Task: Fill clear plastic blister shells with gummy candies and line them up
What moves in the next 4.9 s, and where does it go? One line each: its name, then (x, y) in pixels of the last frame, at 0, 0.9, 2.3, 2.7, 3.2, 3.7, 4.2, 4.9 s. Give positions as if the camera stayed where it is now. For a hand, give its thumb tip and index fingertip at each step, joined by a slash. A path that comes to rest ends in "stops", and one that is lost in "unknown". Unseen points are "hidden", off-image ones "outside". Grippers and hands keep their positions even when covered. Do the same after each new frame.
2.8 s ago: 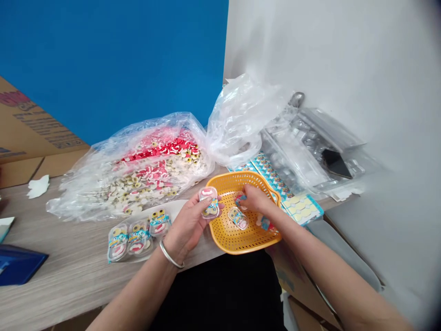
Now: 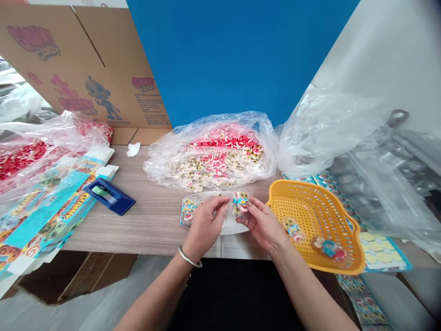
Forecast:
gummy candy blister pack: hidden (232, 195) hidden hidden (246, 207) stops
gummy candy blister pack: (240, 203) (268, 195) (256, 206) (272, 211) (273, 208) (273, 212) (270, 208) (266, 211)
left hand: (227, 207)/(233, 201) (228, 204)/(226, 185) (242, 197)/(256, 202) (272, 213)/(276, 205) (264, 218)/(273, 202) (260, 220)/(271, 204) (266, 213)/(265, 203) (254, 215)/(262, 203)
right hand: (245, 203)/(243, 199) (267, 198)/(268, 195) (263, 214)/(260, 204) (282, 214)/(279, 200) (276, 217)/(271, 209) (274, 215)/(273, 216) (277, 214)/(275, 205) (264, 216)/(264, 223)

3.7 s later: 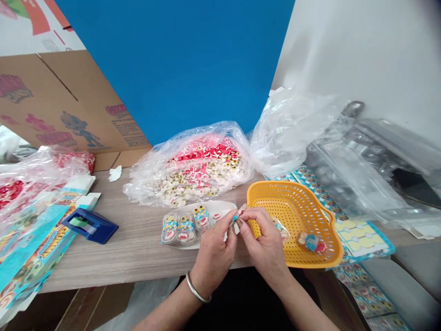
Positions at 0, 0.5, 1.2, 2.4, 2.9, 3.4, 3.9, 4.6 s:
gummy candy blister pack: (237, 219) (234, 216) (234, 218) (234, 216) (229, 220) (230, 206) (216, 224) (217, 223)
left hand: (232, 228)/(240, 210) (234, 220)/(235, 210) (227, 224)/(233, 210) (230, 223)/(236, 211) (224, 215)/(228, 213) (225, 220)/(230, 209) (203, 219)/(211, 216) (200, 218)/(207, 214)
right hand: (242, 221)/(240, 222) (245, 219)/(241, 210) (235, 224)/(235, 230) (233, 217)/(240, 226) (232, 218)/(237, 224) (231, 203)/(228, 209) (224, 215)/(219, 214) (234, 214)/(236, 215)

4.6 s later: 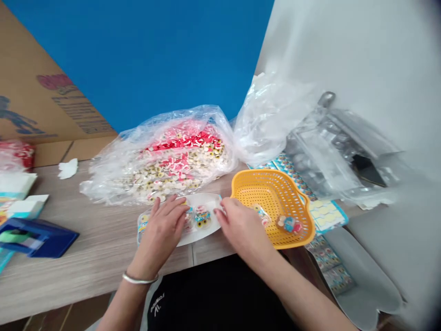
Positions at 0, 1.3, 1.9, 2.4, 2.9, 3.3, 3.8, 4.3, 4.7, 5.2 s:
gummy candy blister pack: (261, 215) (266, 211) (236, 211) (226, 209) hidden hidden hidden (170, 229) (164, 226) (164, 226)
gummy candy blister pack: (289, 224) hidden (262, 217) (251, 211) (218, 217) (210, 218) (202, 214) stops
left hand: (183, 215)/(190, 210) (257, 235)/(258, 217) (235, 205)/(236, 201) (225, 202)/(225, 197) (211, 202)/(220, 203) (207, 207)/(211, 198) (172, 210)/(175, 202) (149, 217)/(153, 210) (107, 212)/(114, 206) (102, 136)/(99, 134)
right hand: (220, 208)/(222, 208) (270, 219)/(258, 201) (264, 220)/(262, 211) (256, 212)/(249, 210) (234, 220)/(218, 221) (215, 214)/(214, 199) (207, 212)/(207, 201) (203, 214)/(210, 204) (206, 217)/(209, 202) unknown

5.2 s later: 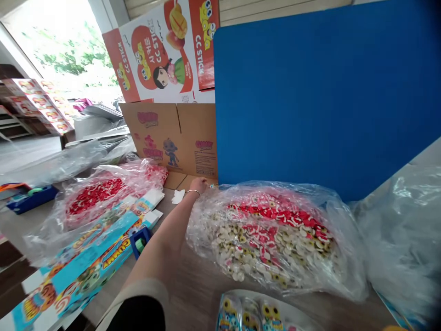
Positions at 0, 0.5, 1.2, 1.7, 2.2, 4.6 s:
white candy display box: (265, 314) (265, 314) outside (257, 329) outside (174, 219)
left hand: (210, 180)/(208, 177) (209, 179)/(204, 176) outside outside/(214, 306) (213, 314)/(220, 297) (186, 193)/(187, 187)

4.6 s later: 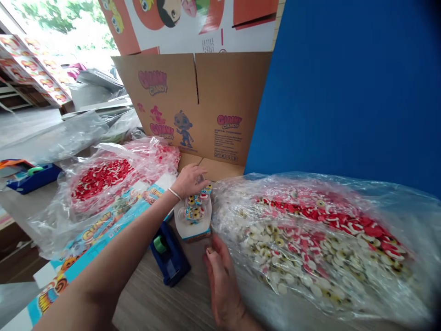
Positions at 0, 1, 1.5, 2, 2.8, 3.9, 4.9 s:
yellow plastic basket: hidden hidden hidden hidden (319, 276) (253, 196) (253, 196)
left hand: (209, 182)/(207, 174) (192, 202)/(198, 206) (206, 230)/(215, 224) outside outside/(275, 291) (368, 313)/(340, 272) unknown

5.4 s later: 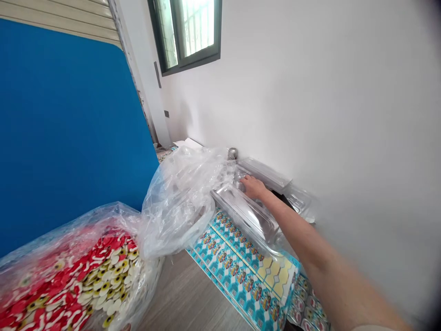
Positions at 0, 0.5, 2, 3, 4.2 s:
stack of clear blister shells: (244, 181) (250, 176) outside outside outside
clear plastic blister shell: hidden hidden outside (166, 281) (166, 281)
right hand: (243, 192)/(241, 183) (251, 186)/(253, 179) outside (164, 326)/(171, 324) outside

